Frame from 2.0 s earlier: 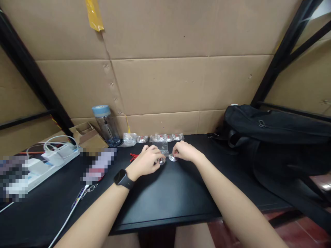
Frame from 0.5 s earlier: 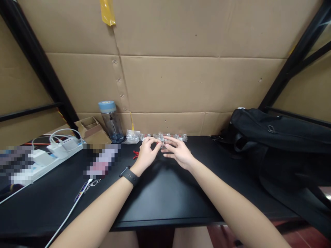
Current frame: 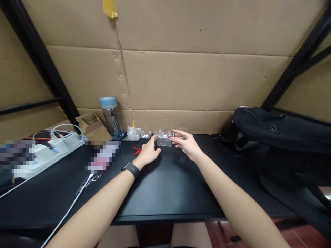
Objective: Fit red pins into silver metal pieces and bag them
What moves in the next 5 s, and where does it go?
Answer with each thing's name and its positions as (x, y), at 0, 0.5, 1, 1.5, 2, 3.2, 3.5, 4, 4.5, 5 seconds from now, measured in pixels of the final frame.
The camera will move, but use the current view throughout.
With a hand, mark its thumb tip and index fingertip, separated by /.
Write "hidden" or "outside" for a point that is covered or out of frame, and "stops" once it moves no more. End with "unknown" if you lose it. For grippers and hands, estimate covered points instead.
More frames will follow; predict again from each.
silver metal disc with red pin: (175, 141) (181, 147) (179, 149) (173, 149) (170, 147) (167, 150) (166, 149) (157, 135) hidden hidden
silver metal disc with red pin: (176, 141) (182, 146) (180, 148) (175, 148) (172, 147) (169, 150) (168, 149) (159, 135) hidden hidden
small clear plastic bag: (164, 143) (167, 147) (168, 149) (167, 147) (167, 154) (168, 150) (167, 149) (157, 135) (152, 134) (148, 135)
left hand: (159, 149)/(160, 135) (167, 160)/(173, 154) (167, 164)/(174, 160) (167, 165)/(175, 160) (158, 157)/(168, 157) (162, 150)/(165, 149) (165, 155)/(167, 147) (154, 136)/(153, 132) (150, 134)/(146, 130) (166, 144)/(170, 140)
right hand: (172, 138)/(172, 130) (180, 153)/(179, 148) (177, 158)/(179, 152) (174, 154)/(175, 147) (167, 153)/(168, 145) (175, 150)/(167, 148) (170, 150)/(165, 149) (176, 139)/(175, 137) (183, 153)/(181, 145) (186, 154)/(183, 148)

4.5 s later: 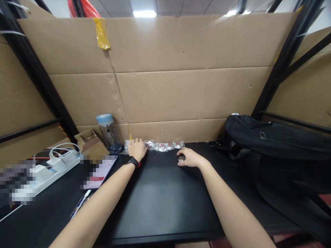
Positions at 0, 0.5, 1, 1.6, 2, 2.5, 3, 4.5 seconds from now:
silver metal disc: (182, 158) (182, 159) (179, 161) (179, 159) (168, 153) (157, 156) (158, 156) (156, 159)
small red pin: hidden hidden hidden (136, 164) (148, 156) (156, 155) (158, 156) (160, 159)
left hand: (146, 147)/(142, 143) (162, 156)/(166, 151) (133, 156)/(136, 155) (137, 163)/(137, 164) (149, 156)/(150, 155) (157, 156)/(158, 156) (157, 157)/(157, 157) (160, 164)/(160, 156)
right hand: (179, 165)/(177, 156) (182, 165)/(179, 159) (182, 165)/(178, 161) (180, 163)/(177, 159) (165, 160)/(165, 151) (157, 162)/(159, 152) (157, 163)/(160, 156) (165, 158)/(165, 160)

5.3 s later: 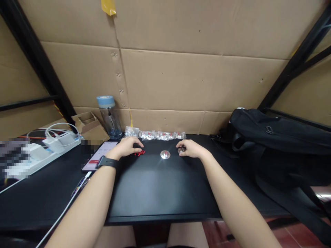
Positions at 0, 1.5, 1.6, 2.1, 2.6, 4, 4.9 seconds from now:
silver metal disc: (182, 149) (164, 140) stops
left hand: (142, 150)/(143, 147) (162, 142)/(163, 143) stops
right hand: (181, 155)/(177, 148) (164, 148)/(165, 139) stops

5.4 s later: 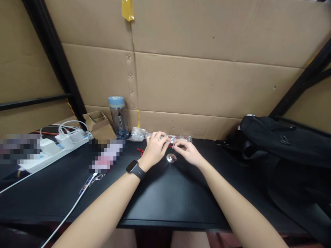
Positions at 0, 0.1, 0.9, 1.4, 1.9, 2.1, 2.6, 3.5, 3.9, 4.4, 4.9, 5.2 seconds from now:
silver metal disc: (172, 145) (173, 148) (179, 150) stops
silver metal disc: hidden hidden hidden (190, 153) (185, 144) (177, 143) (171, 145) (170, 147) (171, 150) (169, 153) (164, 153) (164, 153)
small red pin: (173, 145) (175, 148) stops
small red pin: hidden hidden hidden (143, 149) (163, 143) (167, 145) (169, 145) (171, 147) (174, 151) (174, 151) (166, 151) (166, 151)
left hand: (169, 143)/(170, 143) (167, 141)/(169, 140) (145, 142)/(149, 143) (142, 150)/(143, 149) (163, 143)/(164, 143) (167, 147)/(169, 147) (170, 146)/(171, 148) (170, 148)/(168, 151) (170, 148)/(171, 147) (173, 154)/(174, 153) (154, 143)/(157, 141) (144, 151)/(145, 151)
right hand: (175, 147)/(174, 150) (176, 148)/(176, 151) (180, 147)/(180, 149) (190, 160)/(186, 153) (184, 150)/(183, 142) (177, 149)/(177, 140) (173, 152)/(173, 142) (173, 150)/(172, 148) (174, 149)/(174, 152) (176, 149)/(175, 151) (186, 158)/(184, 151) (188, 158)/(186, 151)

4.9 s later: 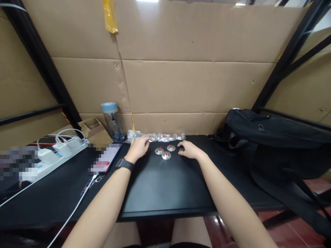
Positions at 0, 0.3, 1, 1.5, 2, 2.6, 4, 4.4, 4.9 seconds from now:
silver metal disc: (166, 156) (166, 156) (166, 156) (166, 156) (166, 156) (166, 156) (164, 141) (164, 143) (170, 143)
silver metal disc: (171, 147) (171, 147) (171, 147) (171, 147) (171, 147) (171, 148) (172, 141) (166, 143) (172, 142)
small red pin: (167, 154) (167, 154) (167, 154) (167, 154) (167, 154) (167, 154) (161, 140) (161, 142) hidden
small red pin: (171, 146) (171, 146) (171, 146) (171, 146) (171, 146) hidden (175, 140) (174, 141) (173, 143)
bunch of clear plastic bags: (134, 136) (134, 136) (134, 136) (134, 136) (133, 136) (151, 142) hidden hidden (158, 141)
left hand: (148, 143)/(152, 141) (139, 151)/(141, 151) (139, 150)/(139, 150) (144, 150)/(145, 151) (131, 141)/(133, 140) (166, 148)/(166, 148) (162, 142)/(163, 142) (163, 142)/(164, 142) (159, 145)/(160, 138)
right hand: (179, 153)/(177, 147) (182, 154)/(179, 148) (182, 151)/(178, 144) (184, 154)/(181, 149) (174, 148)/(170, 144) (174, 148)/(168, 149) (174, 141)/(174, 143) (167, 141)/(167, 138) (166, 148)/(165, 138)

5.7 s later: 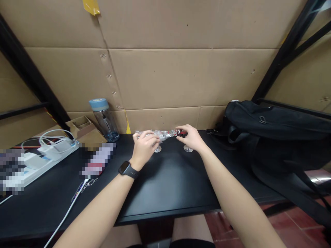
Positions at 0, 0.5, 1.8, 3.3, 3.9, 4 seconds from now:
silver metal disc: (180, 133) (179, 144) (173, 148) (168, 144) (167, 146) (167, 147)
silver metal disc: (182, 133) (181, 143) (174, 146) (170, 144) (169, 146) (169, 147)
small red pin: (183, 133) (182, 143) hidden hidden (171, 147) (171, 148)
bunch of clear plastic bags: (153, 137) (144, 143) stops
left hand: (159, 140)/(160, 143) (169, 160)/(171, 155) (170, 166)/(175, 158) (166, 146)/(165, 150) (161, 141)/(161, 144) (161, 143)/(161, 140)
right hand: (178, 138)/(176, 129) (179, 151)/(177, 144) (175, 152)/(173, 145) (173, 149)/(171, 140) (173, 144)/(177, 142) (173, 144)/(175, 140)

